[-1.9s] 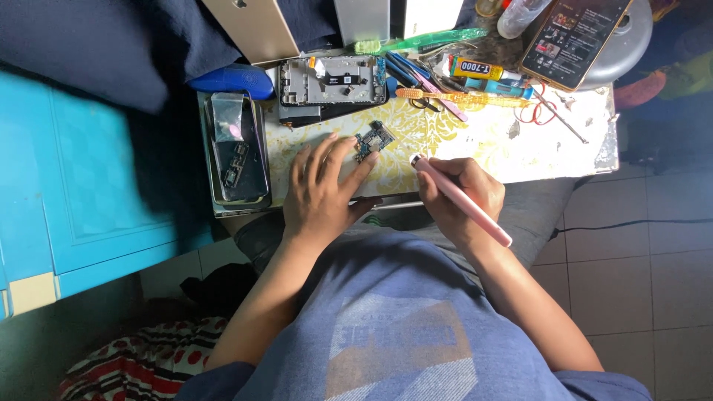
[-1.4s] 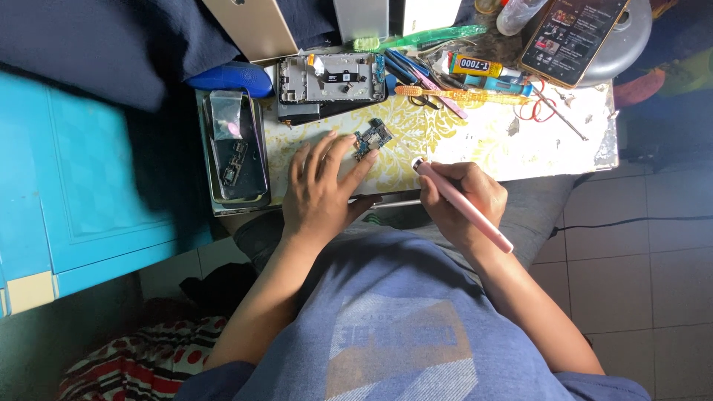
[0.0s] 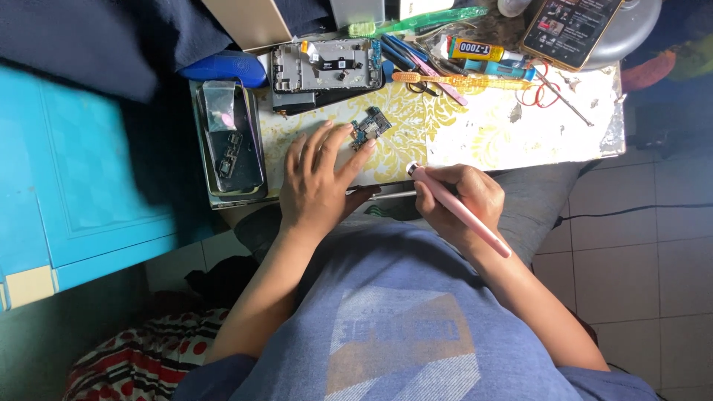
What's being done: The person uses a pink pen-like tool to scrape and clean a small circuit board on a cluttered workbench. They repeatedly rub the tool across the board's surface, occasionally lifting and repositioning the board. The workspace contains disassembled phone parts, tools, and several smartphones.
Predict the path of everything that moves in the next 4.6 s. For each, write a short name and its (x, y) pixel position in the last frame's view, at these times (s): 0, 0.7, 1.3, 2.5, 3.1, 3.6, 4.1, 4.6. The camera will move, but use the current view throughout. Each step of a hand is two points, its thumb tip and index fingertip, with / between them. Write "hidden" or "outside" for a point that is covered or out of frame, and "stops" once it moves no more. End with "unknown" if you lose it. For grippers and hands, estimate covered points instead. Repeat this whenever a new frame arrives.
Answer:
pink pen-like tool: (459, 209) (466, 210) (474, 203) (476, 196) (464, 195) (460, 207) (455, 206) (450, 204)
left hand: (342, 159)/(381, 141) (344, 160)/(381, 139) (344, 161)/(379, 139) (374, 180)/(373, 141) (375, 180)/(373, 142) (383, 191)/(348, 165) (390, 205)/(343, 167) (391, 200)/(341, 164)
right hand: (416, 180)/(428, 171) (422, 181)/(435, 170) (428, 173)/(441, 162) (431, 166)/(443, 156) (419, 167)/(433, 156) (416, 186)/(428, 175) (413, 183)/(426, 173) (408, 179)/(423, 169)

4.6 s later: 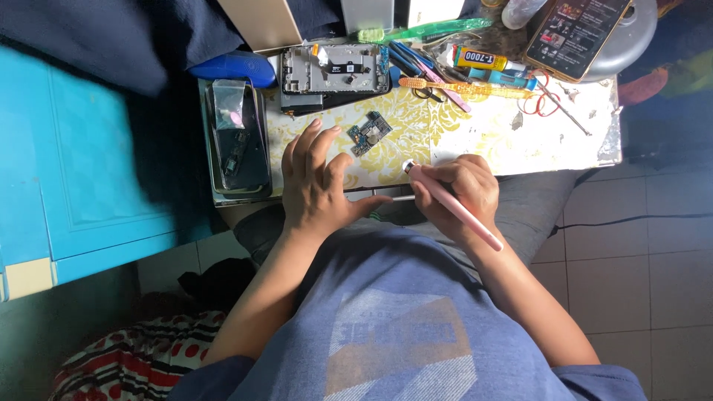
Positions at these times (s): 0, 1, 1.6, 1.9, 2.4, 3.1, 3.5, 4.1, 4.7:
pink pen-like tool: (453, 206) (452, 206) (453, 199) (452, 199) (476, 209) (454, 185) (450, 187) (455, 197) (514, 212)
left hand: (396, 200)/(349, 164) (386, 195)/(333, 159) (388, 194)/(336, 157) (388, 193)/(337, 154) (384, 195)/(332, 159) (451, 185)/(444, 198) (441, 182)/(441, 181) (447, 195)/(452, 186) (427, 206)/(426, 199)
right hand: (413, 181)/(428, 172) (412, 184)/(425, 172) (412, 173)/(428, 163) (412, 174)/(427, 164) (436, 183)/(450, 171) (480, 194)/(425, 147) (464, 196)/(433, 145) (464, 204)/(440, 154) (464, 206)/(459, 203)

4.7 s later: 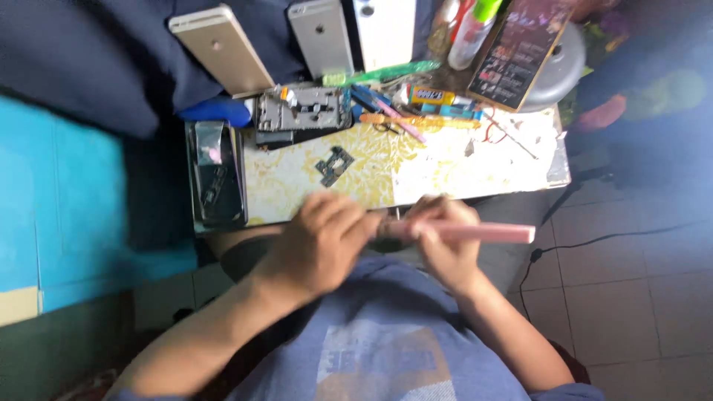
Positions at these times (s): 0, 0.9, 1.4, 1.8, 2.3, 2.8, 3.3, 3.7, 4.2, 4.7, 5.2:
pink pen-like tool: (457, 231) (436, 275) (436, 276) (452, 253) (358, 243) (285, 235) (284, 252) (287, 254) (288, 249) (300, 277) (325, 203)
left hand: (377, 227)/(378, 222) (366, 287)/(354, 291) (361, 280)/(352, 282) (386, 211)/(396, 166) (341, 198)/(350, 218) (341, 230)/(332, 231) (343, 252)/(332, 253) (338, 259)/(333, 249) (340, 249)/(336, 238) (352, 270)/(345, 257) (333, 208)/(337, 182)
right hand: (411, 227)/(412, 225) (392, 280)/(397, 280) (394, 273)/(403, 277) (391, 242)/(396, 213) (352, 241)/(340, 240) (350, 222)/(366, 221) (342, 244)/(367, 249) (353, 250)/(365, 242) (352, 242)/(371, 239) (354, 258)/(365, 257) (414, 89)/(401, 86)

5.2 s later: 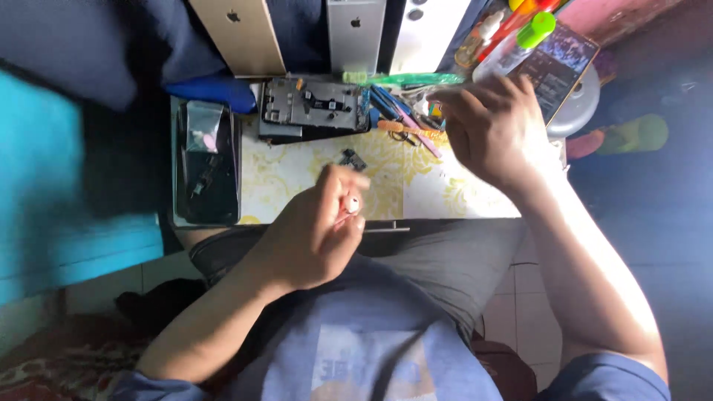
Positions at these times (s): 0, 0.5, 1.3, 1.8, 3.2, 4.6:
pink pen-like tool: (346, 214) (332, 231) (364, 295) hidden (343, 221) (368, 269)
left hand: (356, 221)/(360, 193) (342, 216)/(351, 181) (393, 326)/(389, 213) (388, 279)/(401, 200) (359, 152)/(382, 159) (356, 243)/(367, 271)
right hand: (450, 104)/(436, 98) (434, 144)/(438, 128) (362, 290)/(375, 272) (372, 270)/(380, 254) (327, 280)/(332, 268) (360, 272)/(358, 267)

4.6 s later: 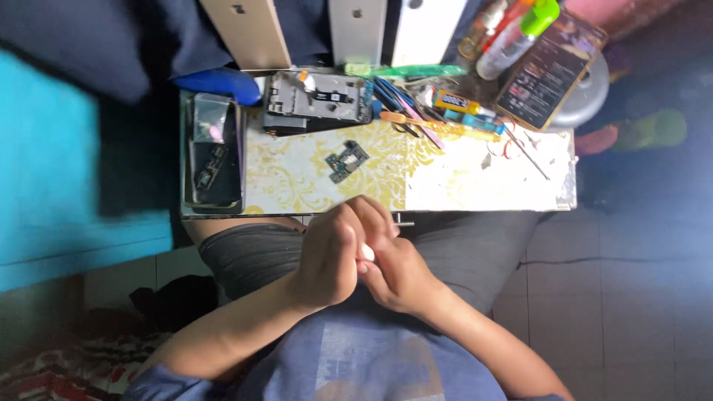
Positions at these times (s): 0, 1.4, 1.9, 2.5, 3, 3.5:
pink pen-like tool: (367, 256) (388, 211) (386, 222) (372, 216) (368, 229) (422, 222)
left hand: (349, 225)/(363, 255) (398, 216)/(410, 186) (404, 311)/(431, 189) (392, 283)/(400, 194) (348, 231)/(340, 210) (401, 235)/(403, 221)
right hand: (360, 262)/(359, 257) (391, 215)/(368, 218) (381, 219)/(365, 223) (377, 222)/(363, 222) (390, 250)/(377, 213) (430, 222)/(419, 218)

